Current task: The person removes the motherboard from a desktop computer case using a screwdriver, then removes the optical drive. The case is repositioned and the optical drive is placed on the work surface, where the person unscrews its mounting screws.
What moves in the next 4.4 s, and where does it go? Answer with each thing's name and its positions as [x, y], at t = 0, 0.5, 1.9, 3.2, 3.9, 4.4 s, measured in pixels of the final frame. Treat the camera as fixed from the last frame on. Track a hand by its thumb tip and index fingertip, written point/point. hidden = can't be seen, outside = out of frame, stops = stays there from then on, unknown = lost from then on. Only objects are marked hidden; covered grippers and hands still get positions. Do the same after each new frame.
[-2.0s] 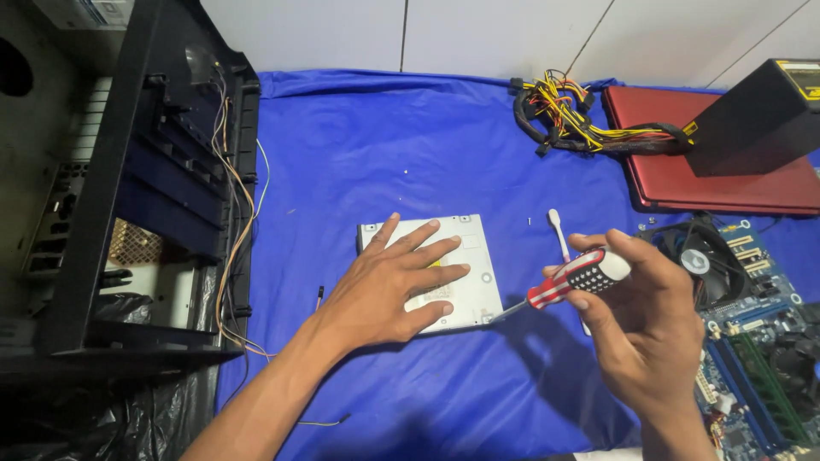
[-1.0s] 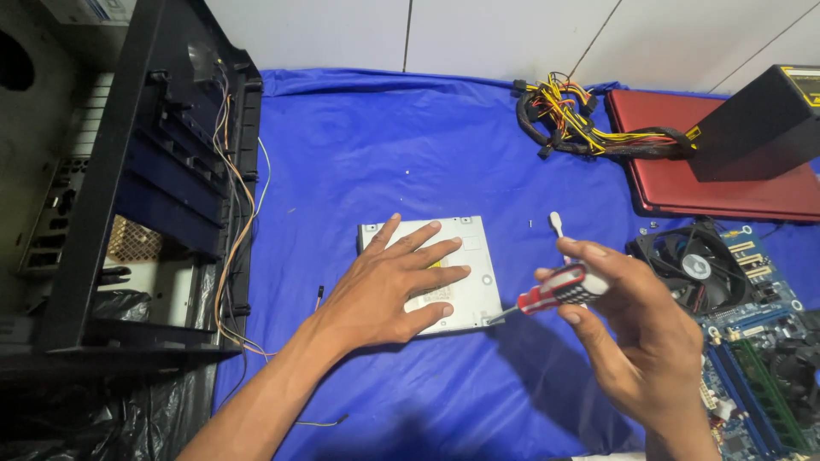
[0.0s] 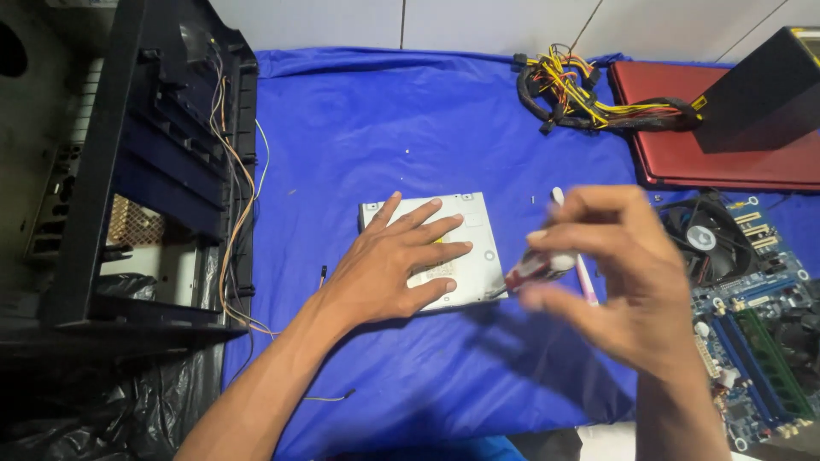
red and white flag-pattern screwdriver: [529, 270] [535, 251] [538, 256] [543, 261] stops
left hand: [451, 286]/[469, 250] [453, 286]/[471, 249] [472, 301]/[477, 248] [458, 296]/[482, 292] stops
right hand: [519, 284]/[539, 231] [550, 250]/[570, 199] [557, 259]/[570, 202] [555, 240]/[570, 199] [584, 240]/[576, 195] [562, 241]/[570, 196]

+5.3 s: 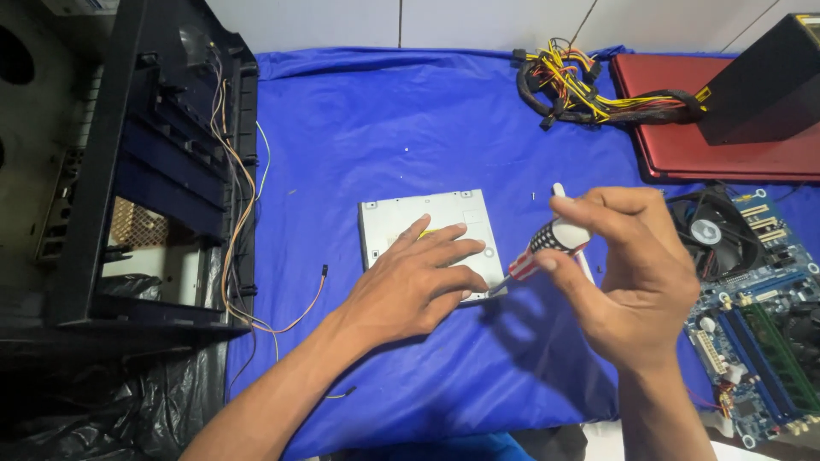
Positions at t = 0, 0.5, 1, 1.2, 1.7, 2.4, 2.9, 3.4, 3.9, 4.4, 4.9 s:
red and white flag-pattern screwdriver: [534, 257] [536, 251] [539, 250] [577, 235] [612, 245] [626, 252] [627, 250] [620, 252] [615, 251] stops
left hand: [455, 294]/[482, 289] [458, 293]/[481, 291] [458, 293]/[482, 290] [472, 304]/[482, 290] [494, 294]/[485, 297] [481, 289]/[486, 300] [497, 285]/[486, 291] [479, 287]/[483, 297] [492, 295]/[489, 287] [488, 292]/[485, 285] [496, 296]/[490, 279]
right hand: [546, 248]/[567, 195] [554, 247]/[575, 178] [568, 240]/[576, 180] [603, 225]/[649, 169] [631, 220]/[666, 180] [652, 227]/[684, 194] [654, 224]/[684, 192] [646, 225]/[674, 193] [640, 223]/[670, 191] [640, 221]/[666, 192] [635, 222]/[662, 192]

